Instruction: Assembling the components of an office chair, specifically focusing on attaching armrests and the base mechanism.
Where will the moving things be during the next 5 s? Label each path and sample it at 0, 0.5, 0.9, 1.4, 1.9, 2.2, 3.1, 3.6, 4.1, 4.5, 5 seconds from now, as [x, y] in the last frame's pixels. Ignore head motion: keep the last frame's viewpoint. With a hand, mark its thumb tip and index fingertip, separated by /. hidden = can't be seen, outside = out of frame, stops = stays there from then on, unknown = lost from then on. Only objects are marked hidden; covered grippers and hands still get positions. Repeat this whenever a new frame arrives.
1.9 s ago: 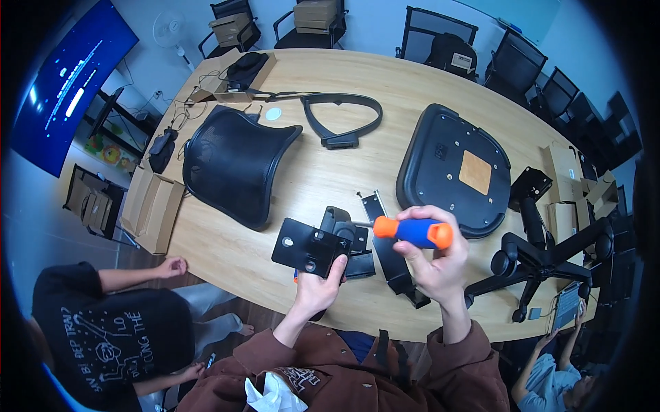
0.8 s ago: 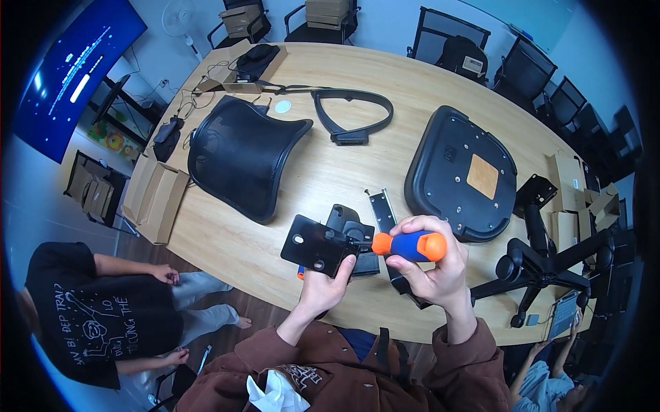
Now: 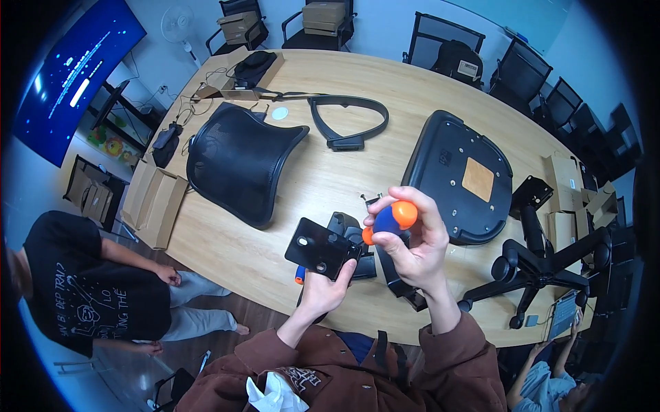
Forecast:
orange and blue screwdriver: [385, 222] [397, 224] [389, 231] [398, 228] [409, 230] [396, 215] [417, 201] [423, 189] [432, 207] [405, 203] [424, 200]
black loop armrest with metal bracket: [336, 251] [341, 239] [342, 235] [341, 239] [344, 238] [346, 238] [356, 221] [364, 214] [363, 220] stops
left hand: [351, 259]/[348, 254] [358, 246]/[356, 245] [360, 243]/[358, 243] [359, 246]/[358, 245] [362, 246]/[360, 245] [365, 247]/[363, 243] [375, 229]/[373, 231] [383, 223]/[380, 226] [383, 227]/[381, 227] stops
right hand: [373, 237]/[385, 192] [381, 239]/[404, 198] [374, 250]/[400, 202] [382, 239]/[408, 210] [378, 238]/[417, 203] [388, 237]/[408, 183] [416, 208]/[424, 177] [400, 192]/[425, 166] [414, 203]/[443, 182] [404, 209]/[412, 178] [431, 215]/[432, 166]

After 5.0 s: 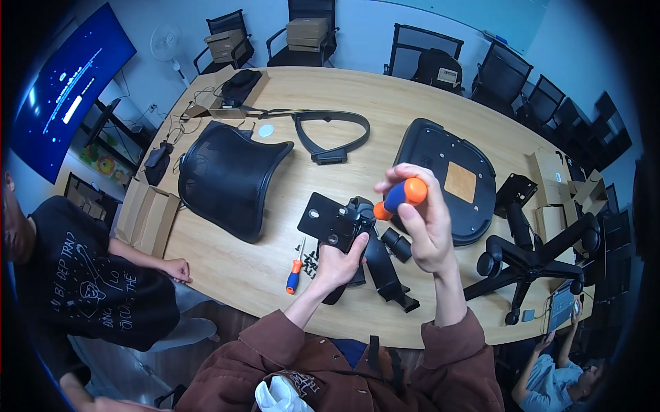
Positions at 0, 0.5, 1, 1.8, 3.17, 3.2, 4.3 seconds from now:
orange and blue screwdriver: [394, 200] [398, 201] [384, 213] [394, 201] [392, 201] [390, 202] [389, 226]
black loop armrest with metal bracket: [344, 228] [345, 228] [342, 228] [343, 232] [341, 233] [340, 233] [342, 241]
left hand: [366, 235]/[364, 237] [367, 235]/[364, 231] [361, 233]/[360, 235] [363, 241]/[359, 241] [362, 243]/[359, 245] [362, 243]/[359, 245] [357, 252]/[353, 252]
right hand: [400, 213]/[401, 169] [394, 214]/[405, 172] [360, 215]/[390, 177] [372, 203]/[388, 177] [378, 194]/[391, 168] [390, 197]/[388, 169] [372, 210]/[408, 221]

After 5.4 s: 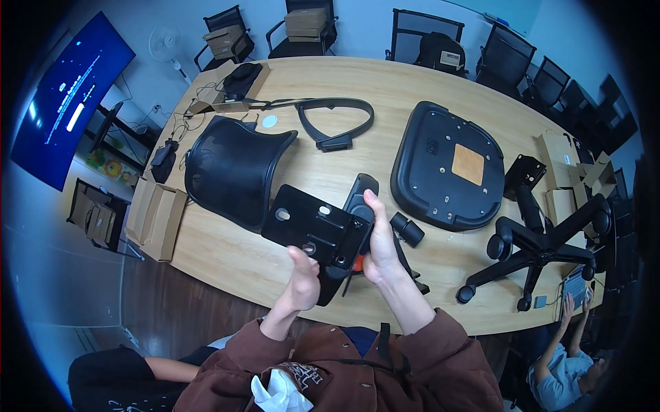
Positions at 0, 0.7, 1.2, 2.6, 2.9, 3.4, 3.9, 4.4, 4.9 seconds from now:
orange and blue screwdriver: [358, 264] [330, 241] [310, 225] [348, 234] [346, 237] [348, 236] [345, 231] [380, 238] [391, 251]
black loop armrest with metal bracket: [338, 237] [338, 247] [299, 251] [254, 228] [242, 236] [233, 243] [257, 241] [328, 221] [337, 228]
small black screw: hidden hidden hidden hidden hidden hidden [320, 239] [341, 224] [354, 231]
left hand: [284, 246]/[344, 229] [292, 219]/[299, 238] [247, 233]/[291, 231] [217, 202]/[258, 217] [207, 210]/[249, 226] [202, 218]/[242, 234] [230, 215]/[270, 227] [302, 184]/[343, 202] [323, 190]/[355, 209]
right hand: [369, 193]/[348, 212] [356, 197]/[343, 211] [285, 208]/[295, 240] [334, 242]/[331, 242] [334, 246]/[330, 248] [340, 245]/[334, 247] [329, 237]/[328, 235] [348, 230]/[349, 222] [362, 240]/[363, 235]

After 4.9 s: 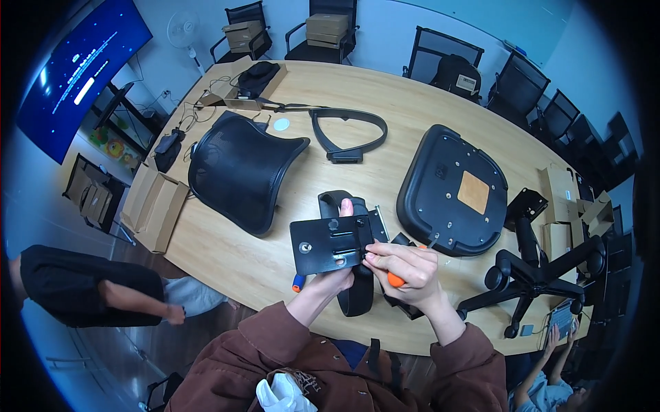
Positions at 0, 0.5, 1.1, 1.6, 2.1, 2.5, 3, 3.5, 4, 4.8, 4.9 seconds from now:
orange and blue screwdriver: [398, 276] [469, 244] [440, 257] [438, 257] [427, 252] [416, 254] [422, 248] [419, 257] [422, 264] stops
black loop armrest with metal bracket: [346, 247] [357, 239] [368, 244] [364, 245] [363, 243] [361, 241] [366, 237] [363, 236] [365, 243] stops
small black screw: [364, 253] [372, 247] [383, 249] [380, 250] [379, 249] [376, 247] [380, 245] [376, 247] [379, 253] stops
left hand: [337, 208]/[365, 230] [348, 200]/[378, 232] [363, 200]/[389, 232] [361, 204]/[383, 235] [355, 206]/[384, 234] [355, 205]/[383, 236] [361, 201]/[386, 229] [356, 199]/[381, 227] [357, 204]/[383, 236] stops
right hand: [371, 263]/[373, 259] [483, 216]/[474, 227] [484, 224]/[454, 254] [467, 244]/[448, 247] [429, 268]/[444, 222] [419, 282]/[431, 237] [432, 260]/[440, 230] [429, 269]/[429, 239] [418, 272]/[437, 259] [430, 284]/[428, 246] [426, 277]/[426, 243]

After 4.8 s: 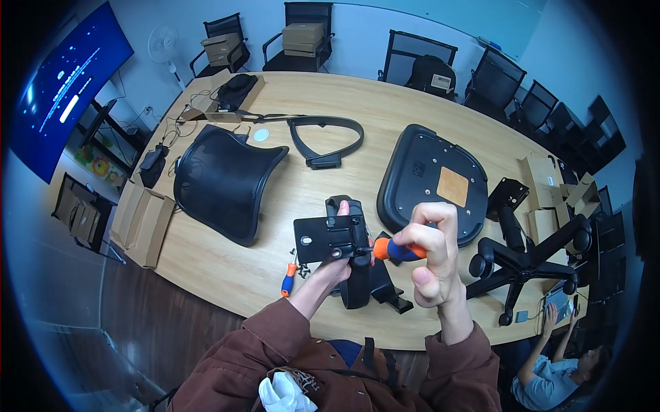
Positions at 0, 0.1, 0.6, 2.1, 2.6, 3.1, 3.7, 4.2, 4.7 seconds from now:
orange and blue screwdriver: [395, 249] [393, 248] [388, 255] [391, 250] [398, 253] [398, 256] [403, 257] stops
left hand: [335, 205]/[363, 234] [334, 206]/[362, 234] [334, 208]/[363, 227] [339, 212]/[367, 231] [341, 210]/[370, 234] [341, 213]/[370, 243] [340, 217]/[368, 250] [342, 218]/[371, 248] [345, 213]/[373, 245]
right hand: [401, 266]/[395, 231] [397, 261]/[392, 228] [392, 271]/[389, 238] [377, 280]/[394, 230] [392, 275]/[414, 232] [389, 278]/[405, 222] [410, 272]/[414, 217] [409, 289]/[422, 209] [369, 285]/[414, 233]

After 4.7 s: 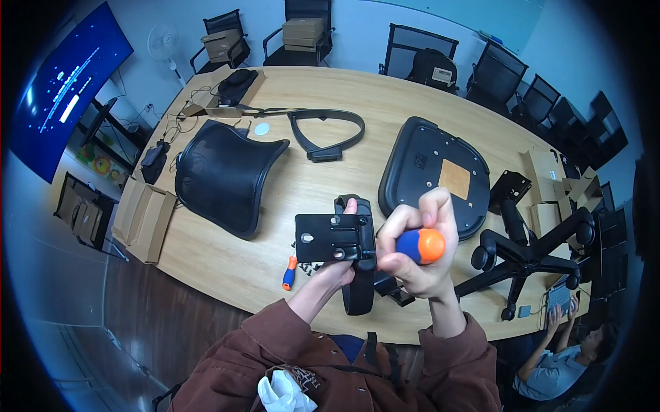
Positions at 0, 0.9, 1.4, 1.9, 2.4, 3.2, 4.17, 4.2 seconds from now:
orange and blue screwdriver: [408, 246] [401, 243] [414, 253] [414, 260] [412, 272] [449, 286] [434, 274] [436, 274]
black loop armrest with metal bracket: [349, 243] [350, 252] [355, 256] [349, 254] [344, 253] [318, 189] stops
left hand: [347, 203]/[375, 236] [350, 224]/[375, 232] [362, 218]/[380, 246] [365, 209]/[383, 233] [348, 225]/[366, 244] [350, 170]/[343, 194] [356, 179]/[340, 204] [359, 183]/[342, 208]
right hand: [370, 274]/[416, 220] [365, 247]/[419, 227] [388, 281]/[401, 268] [381, 242]/[392, 262] [377, 283]/[400, 287] [427, 283]/[434, 289] [413, 270]/[419, 277] [415, 271]/[421, 277]

